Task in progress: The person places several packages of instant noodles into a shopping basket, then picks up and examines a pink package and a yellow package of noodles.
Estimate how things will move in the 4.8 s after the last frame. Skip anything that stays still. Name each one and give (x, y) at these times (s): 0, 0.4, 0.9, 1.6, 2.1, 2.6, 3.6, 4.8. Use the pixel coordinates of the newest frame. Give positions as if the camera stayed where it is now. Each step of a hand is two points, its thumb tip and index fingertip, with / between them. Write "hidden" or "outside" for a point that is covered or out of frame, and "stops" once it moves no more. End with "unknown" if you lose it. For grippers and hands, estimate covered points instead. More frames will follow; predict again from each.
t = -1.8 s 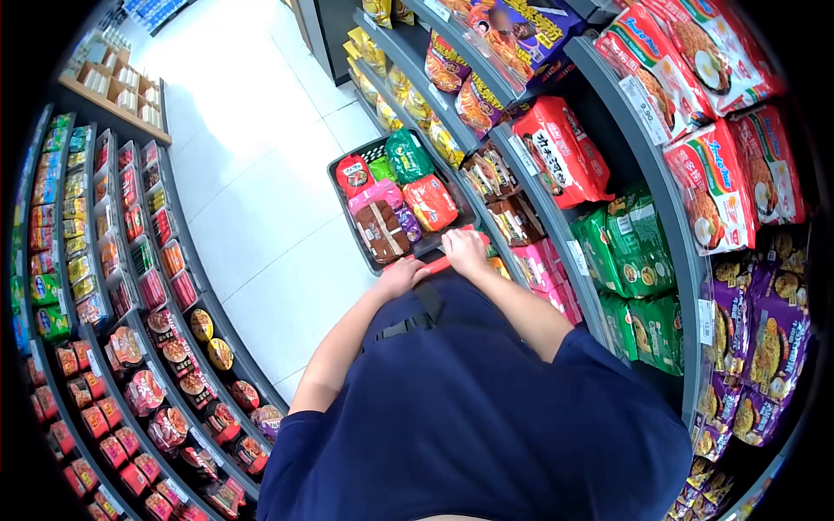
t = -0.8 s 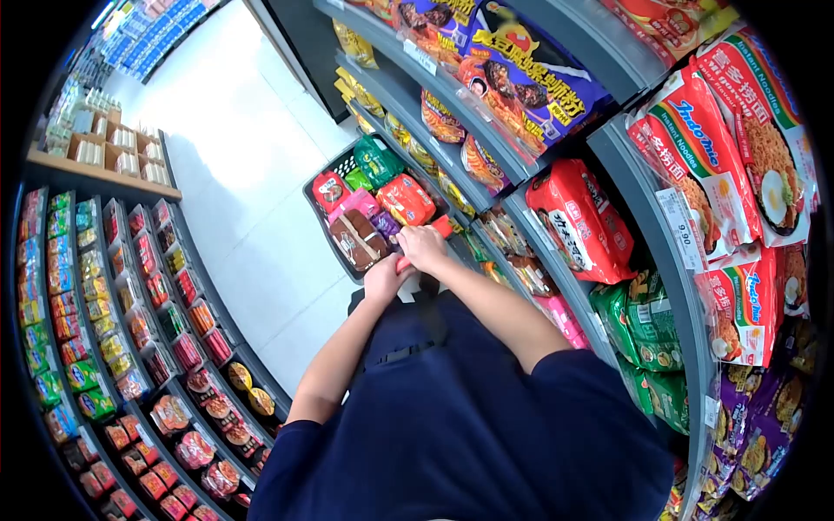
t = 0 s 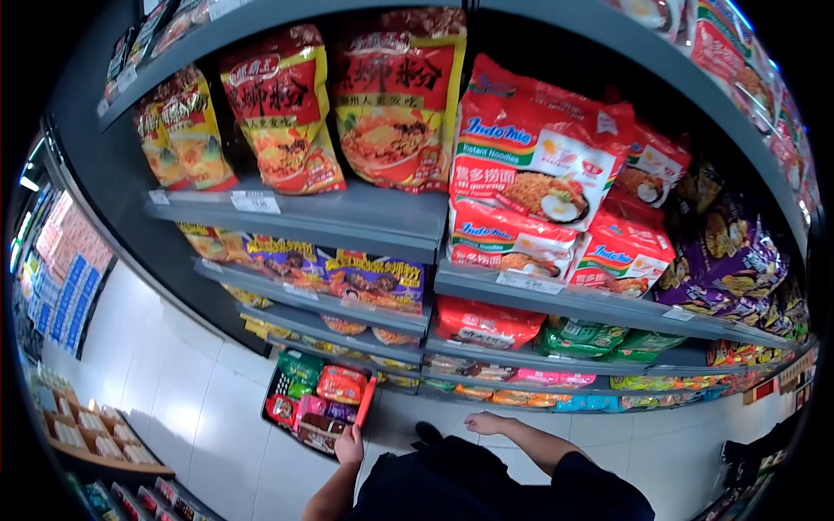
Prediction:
right hand: (467, 428)/(466, 423) (594, 279)/(582, 264) (573, 165)/(575, 123) (586, 193)/(579, 143) (599, 304)/(601, 288) (594, 302)/(589, 301) stops

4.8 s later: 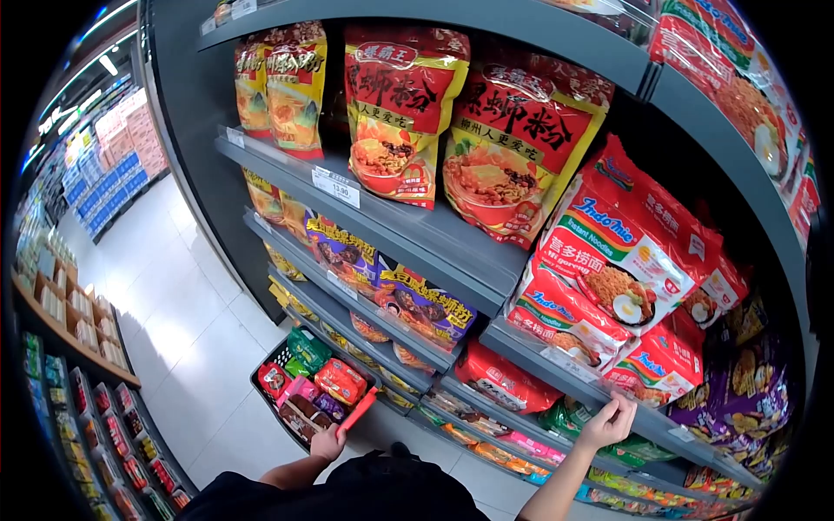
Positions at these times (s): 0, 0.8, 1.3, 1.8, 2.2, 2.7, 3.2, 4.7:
black shopping basket with red handle: (314, 388) (301, 387) (294, 386) (283, 388) (245, 387) (245, 387) (274, 391) (296, 384)
red luosifen noodle bag: (397, 117) (397, 117) (397, 117) (354, 113) (246, 263) (263, 398) (218, 392) (279, 355)
left hand: (344, 430)/(337, 433) (342, 430)/(338, 430) (345, 432)/(339, 433) (338, 442)/(335, 419) (249, 388)/(247, 357) (264, 413)/(258, 394) (219, 393)/(214, 388) (342, 427)/(347, 428)
right hand: (619, 399)/(615, 394) (474, 373)/(469, 369) (423, 175)/(442, 147) (353, 150)/(382, 126) (264, 322)/(274, 308) (301, 414)/(309, 398) (330, 433)/(325, 424) (386, 472)/(389, 467)

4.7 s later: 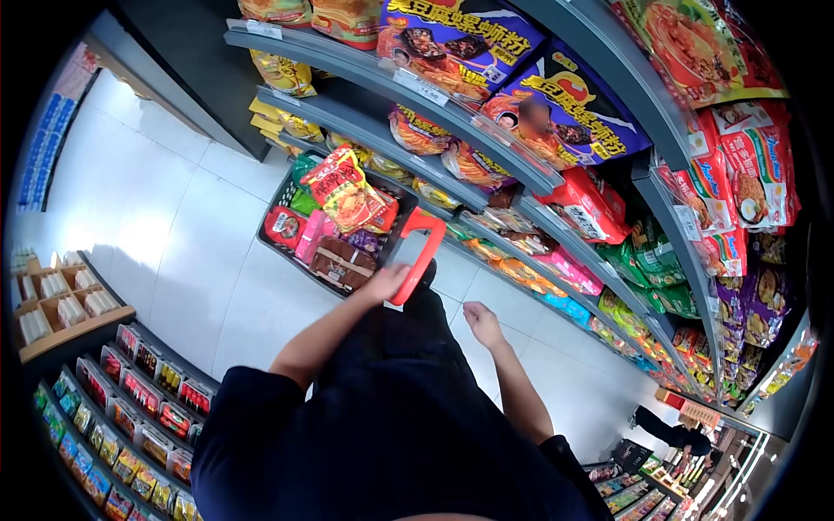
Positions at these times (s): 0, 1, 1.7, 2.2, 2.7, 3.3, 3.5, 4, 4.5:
black shopping basket with red handle: (339, 228) (334, 228) (333, 239) (333, 239) (338, 221) (334, 224) (328, 218) stops
red luosifen noodle bag: (344, 190) (344, 190) (344, 190) (344, 190) (344, 190) (344, 190) (344, 190) (344, 190) (311, 151)
yellow luosifen noodle bag with red top: hidden hidden hidden (338, 206) (301, 169) (329, 175) (357, 207) (355, 218) (355, 218)
left hand: (406, 268)/(406, 266) (412, 296)/(402, 284) (295, 201)/(297, 197) (274, 261)/(305, 210) (287, 185)/(280, 178) (318, 184)/(319, 182) (334, 216)/(324, 215) (306, 242)/(306, 244) (321, 166)/(322, 158)

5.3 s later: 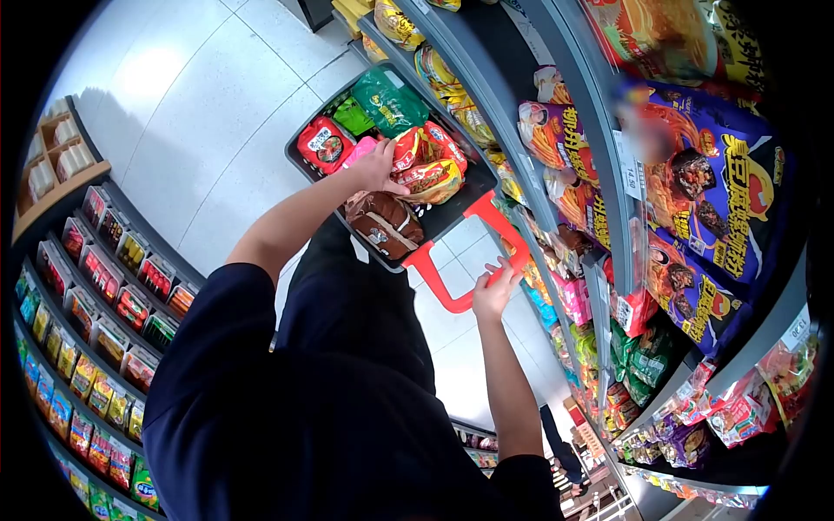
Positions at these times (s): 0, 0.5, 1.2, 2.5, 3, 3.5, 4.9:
black shopping basket with red handle: (388, 167) (392, 169) (396, 175) (434, 195) (443, 200) (445, 203) (412, 184)
red luosifen noodle bag: (425, 146) (448, 155) (417, 99) (426, 165) (459, 154) (436, 140) (436, 140)
yellow luosifen noodle bag with red top: (427, 181) (437, 183) (402, 167) (402, 167) (427, 165) (421, 179) (324, 212)
left hand: (404, 190)/(394, 137) (422, 168)/(449, 131) (336, 200)/(327, 179) (426, 175)/(451, 166) (477, 165)/(509, 157) (448, 178)/(448, 174) (443, 297)/(448, 267)
right hand: (489, 276)/(501, 260) (489, 274)/(503, 259) (488, 276)/(500, 261) (479, 277)/(492, 263) (480, 279)/(495, 265) (480, 278)/(495, 265) (459, 260)/(482, 240)

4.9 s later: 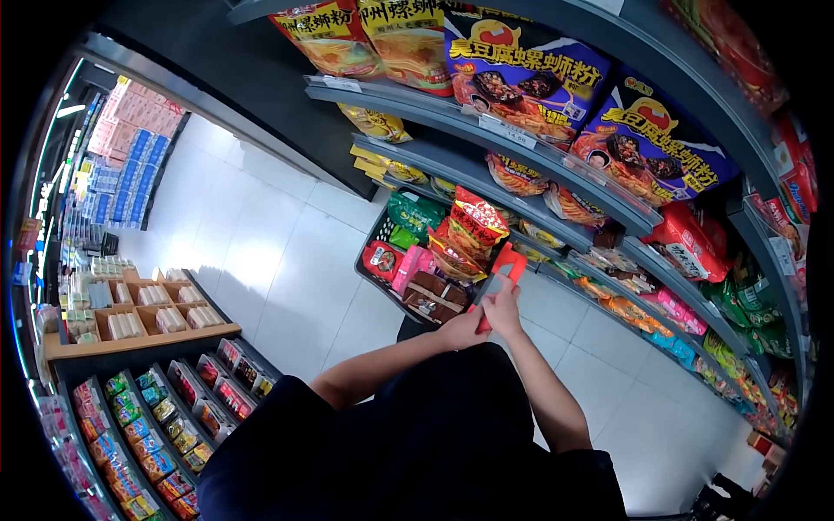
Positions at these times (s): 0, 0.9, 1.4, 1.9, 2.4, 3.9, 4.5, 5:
black shopping basket with red handle: (430, 258) (364, 277) (361, 299) (385, 290) (367, 274) (456, 269) (458, 275) (445, 269)
yellow Liuzhou noodle bag with red border: (328, 36) (328, 36) (328, 36) (328, 36) (328, 36) (328, 36) (345, 48) (310, 91)
left hand: (487, 335)/(486, 310) (400, 374)/(406, 353) (322, 370)/(329, 361) (318, 321)/(322, 322) (303, 277)/(306, 280) (385, 199)/(394, 201) (293, 32)/(286, 29) (262, 87)/(258, 77)
right hand: (486, 297)/(499, 274) (424, 336)/(433, 333) (349, 367)/(365, 375) (320, 348)/(337, 344) (306, 308)/(315, 304) (388, 281)/(396, 289) (389, 283)/(395, 283) (379, 274)/(413, 263)

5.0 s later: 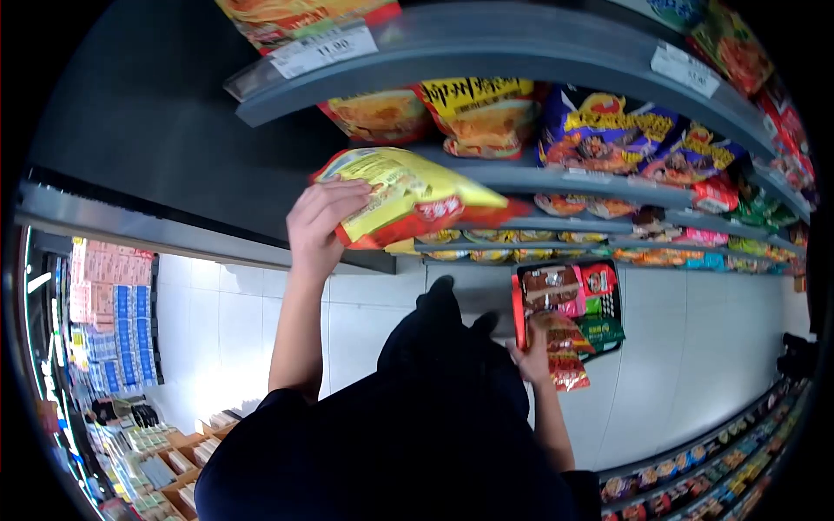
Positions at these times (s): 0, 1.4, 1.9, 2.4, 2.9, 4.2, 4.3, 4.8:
black shopping basket with red handle: (568, 313) (571, 334) stops
yellow Liuzhou noodle bag with red border: (410, 198) (524, 298) (523, 296) (484, 272) (484, 272) (490, 280) stops
left hand: (367, 212)/(363, 199) (498, 296)/(499, 275) (493, 279)/(491, 268) (496, 270)/(538, 310) (499, 278)/(547, 315) (505, 310)/(548, 327) (507, 311)/(548, 327) (508, 317)/(544, 329)
right hand: (508, 346)/(531, 321) (549, 327)/(552, 315) (548, 327)/(552, 312) (512, 347)/(505, 343) (512, 349)/(505, 342) (514, 358)/(509, 355) (514, 358)/(509, 354) unknown

